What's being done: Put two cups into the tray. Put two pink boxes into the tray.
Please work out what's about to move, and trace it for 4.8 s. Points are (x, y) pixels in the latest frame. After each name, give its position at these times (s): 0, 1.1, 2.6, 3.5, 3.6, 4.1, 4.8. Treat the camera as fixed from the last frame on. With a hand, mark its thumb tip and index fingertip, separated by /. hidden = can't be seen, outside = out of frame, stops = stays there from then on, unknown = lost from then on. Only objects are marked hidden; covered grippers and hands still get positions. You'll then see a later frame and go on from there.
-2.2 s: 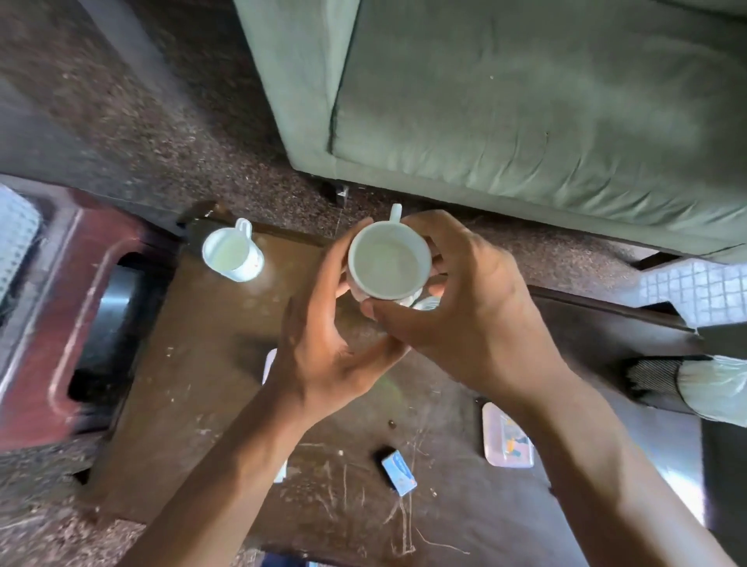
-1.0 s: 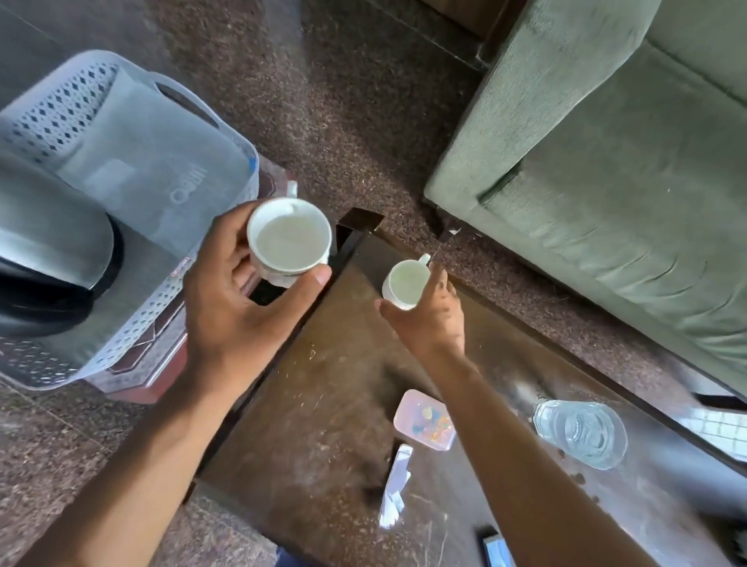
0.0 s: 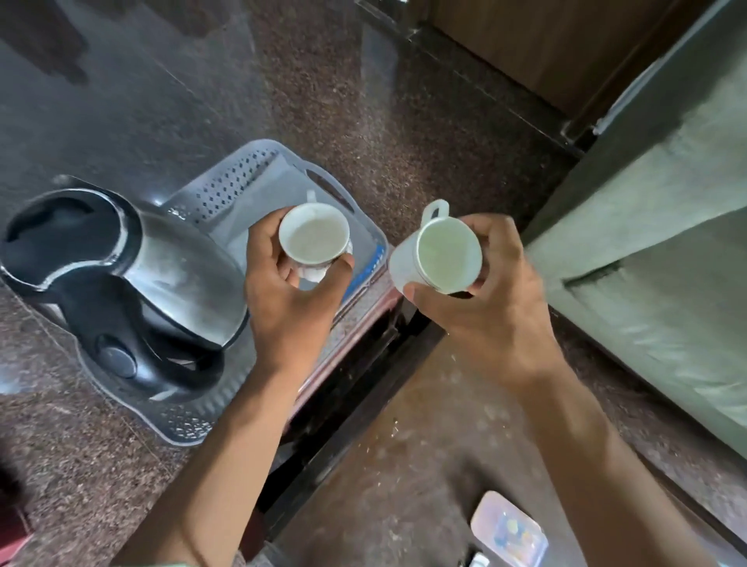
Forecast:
white patterned teacup: (314, 237) (266, 195) stops
tall white mug: (438, 257) (315, 219) stops
left hand: (349, 258)/(301, 219) (289, 202)/(257, 182) (490, 356)/(485, 305) outside outside outside outside
right hand: (409, 287)/(454, 232) (312, 248)/(332, 193) (535, 392)/(587, 340) outside outside outside outside

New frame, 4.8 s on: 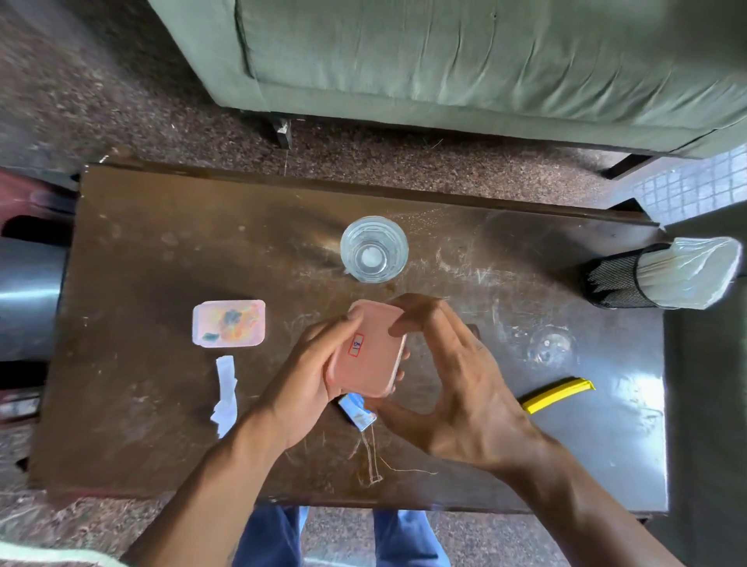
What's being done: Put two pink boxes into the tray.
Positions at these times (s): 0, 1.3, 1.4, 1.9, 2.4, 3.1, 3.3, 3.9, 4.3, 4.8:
pink lidded box: (369, 348) (80, 326) (66, 325) outside outside outside outside outside outside outside
pink lidded box: (229, 324) (229, 324) (206, 315) outside outside outside outside outside outside outside
left hand: (361, 316)/(389, 320) (47, 297)/(98, 290) (34, 296)/(84, 289) outside outside outside outside outside outside outside
right hand: (370, 394)/(393, 324) (212, 335)/(186, 295) (187, 332)/(169, 286) outside outside outside outside outside outside outside

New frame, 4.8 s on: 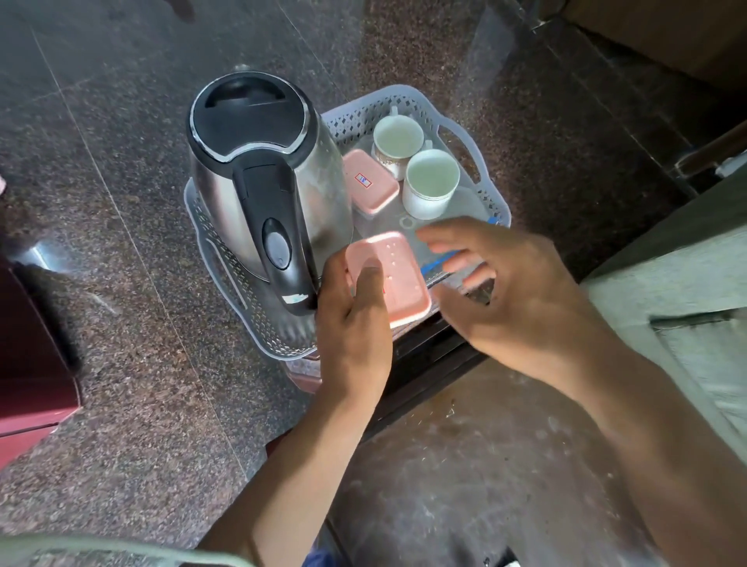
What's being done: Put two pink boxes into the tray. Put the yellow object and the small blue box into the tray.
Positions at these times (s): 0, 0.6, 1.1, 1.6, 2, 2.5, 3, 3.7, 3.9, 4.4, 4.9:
pink lidded box: (389, 278) (402, 252) (415, 231) (389, 218) (383, 213) stops
left hand: (372, 259)/(374, 246) (382, 249)/(378, 242) (397, 290)/(380, 253) (398, 309)/(392, 281) (398, 311)/(394, 281) (478, 383)/(498, 346) outside outside outside outside outside
right hand: (439, 286)/(420, 230) (394, 288)/(430, 259) (402, 250)/(433, 234) (385, 244)/(411, 228) (375, 244)/(406, 223) (556, 375)/(561, 348) outside outside outside outside outside

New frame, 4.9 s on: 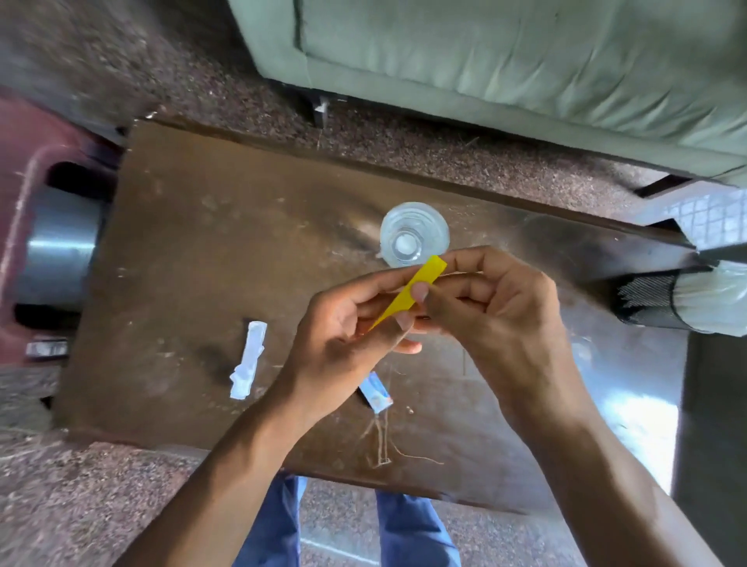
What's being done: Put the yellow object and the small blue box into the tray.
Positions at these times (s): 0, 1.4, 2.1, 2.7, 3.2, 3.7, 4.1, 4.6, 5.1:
long yellow plastic clip: (410, 293) (264, 277) outside outside outside outside outside outside outside
small blue box: (375, 392) (333, 317) outside outside hidden hidden hidden hidden hidden
left hand: (406, 313)/(417, 270) (271, 302)/(279, 272) outside outside outside outside outside outside outside
right hand: (419, 292)/(430, 275) (331, 336)/(320, 300) outside outside outside outside outside outside outside

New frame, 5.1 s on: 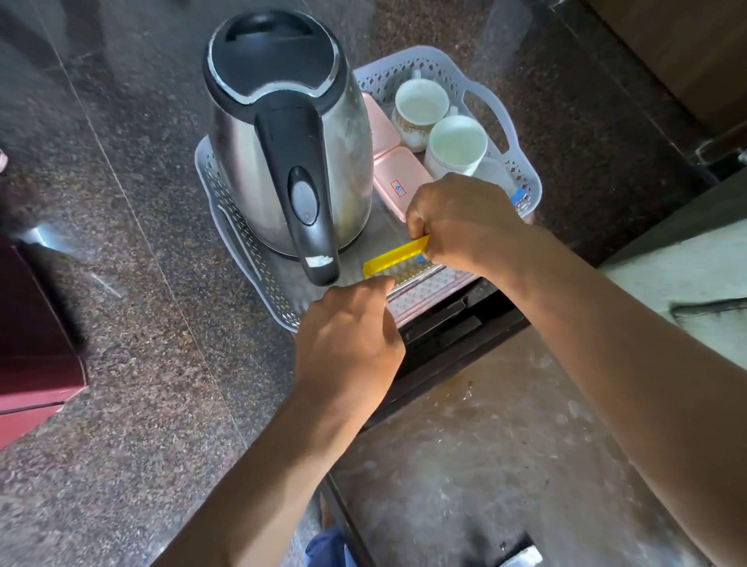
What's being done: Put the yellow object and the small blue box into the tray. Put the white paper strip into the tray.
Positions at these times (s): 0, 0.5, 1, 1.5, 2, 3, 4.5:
long yellow plastic clip: (397, 256) (417, 248) stops
white paper strip: (522, 558) (522, 558) (522, 558) (522, 558) (526, 564) (620, 451) (440, 222)
left hand: (377, 315)/(389, 290) (467, 320)/(499, 293) outside/(617, 534) outside outside/(533, 564) (609, 454)/(637, 398) (411, 282)/(432, 252)
right hand: (432, 241)/(411, 223) (538, 245)/(506, 221) outside/(675, 559) outside outside (661, 435)/(623, 429) (466, 203)/(442, 198)

